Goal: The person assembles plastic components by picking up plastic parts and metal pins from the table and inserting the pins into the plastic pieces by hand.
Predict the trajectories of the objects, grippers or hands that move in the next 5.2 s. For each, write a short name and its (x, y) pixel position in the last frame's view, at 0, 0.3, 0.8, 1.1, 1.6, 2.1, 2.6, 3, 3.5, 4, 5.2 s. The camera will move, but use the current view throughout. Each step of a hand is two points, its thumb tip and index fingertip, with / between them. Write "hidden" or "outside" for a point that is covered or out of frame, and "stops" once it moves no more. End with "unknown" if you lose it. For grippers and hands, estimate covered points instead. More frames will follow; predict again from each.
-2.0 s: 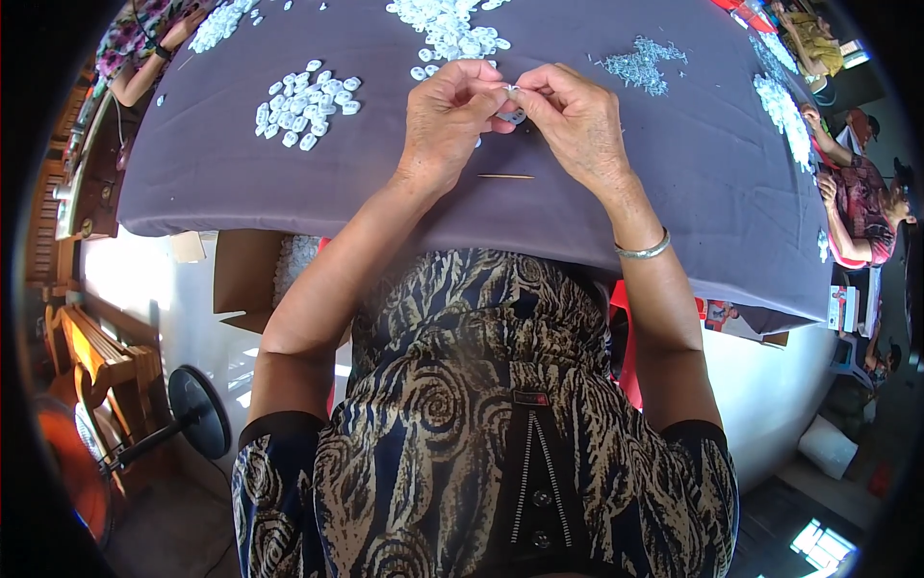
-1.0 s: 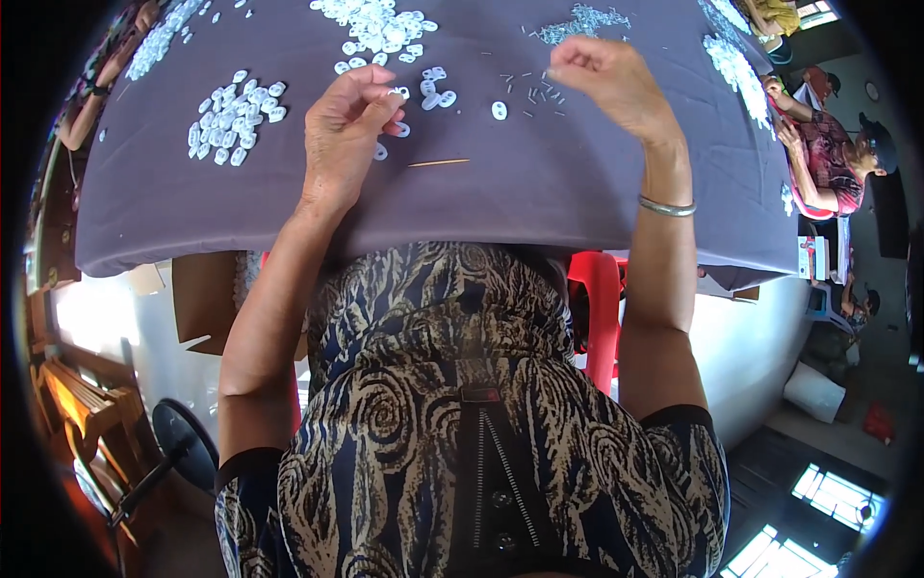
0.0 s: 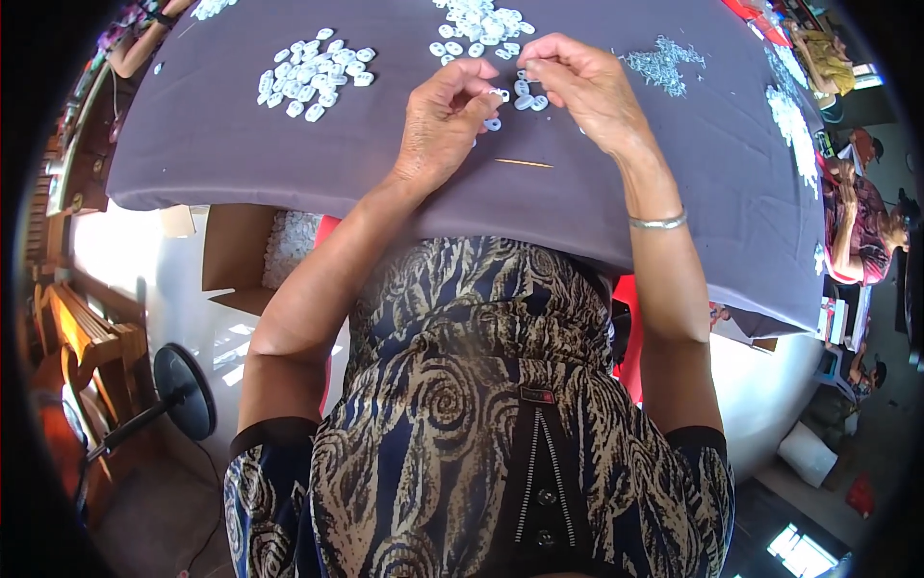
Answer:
small white plastic insert: (501, 95) (503, 100) (505, 101) (505, 100) (497, 96) (487, 87) (471, 81) (466, 78) (469, 79) (483, 88) (509, 112)
white oval two-hole plastic shell: (492, 124) (492, 124) (492, 124) (492, 124) (492, 124) (492, 124) (492, 124) (494, 120) (504, 107) (516, 98) (509, 88)
small metal pin: (521, 68) (497, 88) (500, 92) (501, 93) (494, 92) (486, 84) (470, 73) (463, 69) (466, 70) (480, 78) (509, 101)
left hand: (497, 99)/(494, 77) (496, 101)/(491, 75) (496, 102)/(489, 74) (496, 103)/(490, 74) (493, 102)/(484, 76) (492, 100)/(485, 74) (462, 86)/(462, 60) (459, 83)/(457, 60) (463, 84)/(459, 65) (475, 93)/(472, 64) (497, 112)/(498, 75)
right hand: (530, 65)/(522, 63) (501, 76)/(496, 78) (501, 82)/(499, 85) (502, 82)/(499, 86) (498, 87)/(500, 92) (496, 84)/(498, 87) (492, 116)/(496, 109) (499, 121)/(494, 111) (508, 105)/(508, 96) (519, 92)/(524, 92) (515, 83)/(511, 81)

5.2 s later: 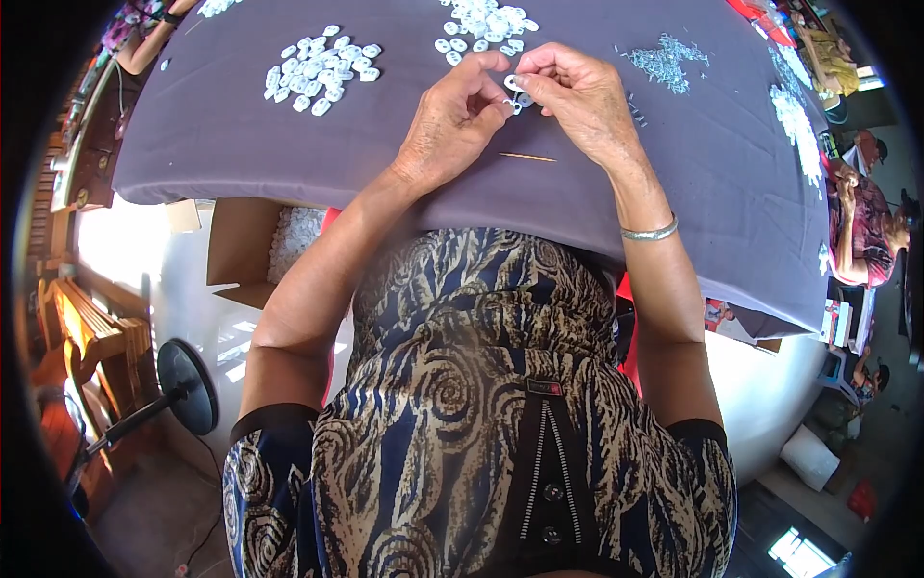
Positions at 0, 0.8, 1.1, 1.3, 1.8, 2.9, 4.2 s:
left hand: (504, 108)/(505, 70) (500, 107)/(501, 70) (502, 104)/(498, 69) (504, 105)/(502, 71) (512, 91)/(510, 71) (491, 90)/(504, 69) (425, 59)/(427, 53)
right hand: (521, 79)/(518, 76) (518, 89)/(513, 87) (519, 105)/(511, 89) (523, 110)/(513, 89) (524, 107)/(514, 86) (488, 114)/(516, 114) (557, 67)/(552, 63)

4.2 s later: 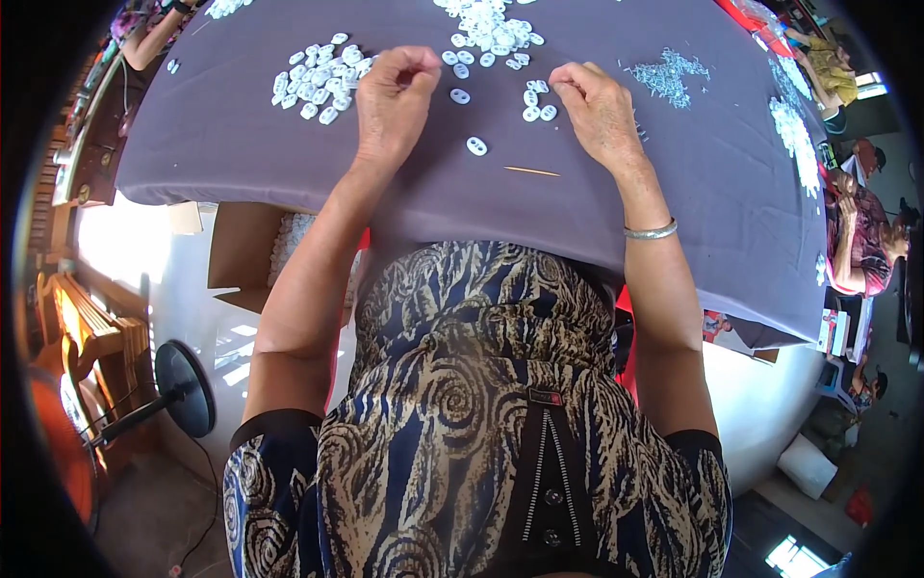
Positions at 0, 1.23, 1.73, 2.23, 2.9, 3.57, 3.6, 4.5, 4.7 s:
small white plastic insert: hidden (512, 99) (506, 93) (501, 88) (494, 97) (511, 110) (511, 110) (528, 129) (528, 128)
left hand: (432, 70)/(434, 64) (510, 107)/(511, 72) unknown
right hand: (561, 81)/(557, 77) (523, 98)/(521, 97) (520, 100)/(515, 101) (536, 83)/(529, 82) (615, 94)/(618, 90) (602, 115)/(605, 115) (603, 115)/(605, 115) (540, 107)/(536, 94) (539, 111)/(533, 98)

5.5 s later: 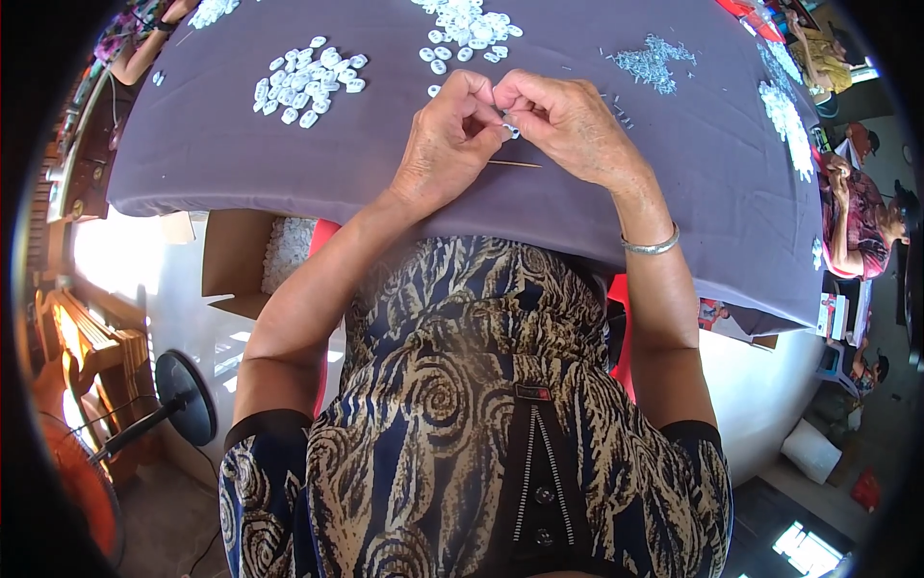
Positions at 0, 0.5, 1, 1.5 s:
small white plastic insert: (513, 131) (511, 124) (475, 87) (445, 69)
small metal pin: (507, 121) (509, 114) (473, 77) hidden
left hand: (503, 128)/(488, 102) (499, 123)/(484, 99) (469, 91)/(450, 75) (440, 72)/(421, 58)
right hand: (518, 112)/(512, 103) (522, 105)/(510, 95) (526, 95)/(522, 93) (458, 151)/(460, 131)

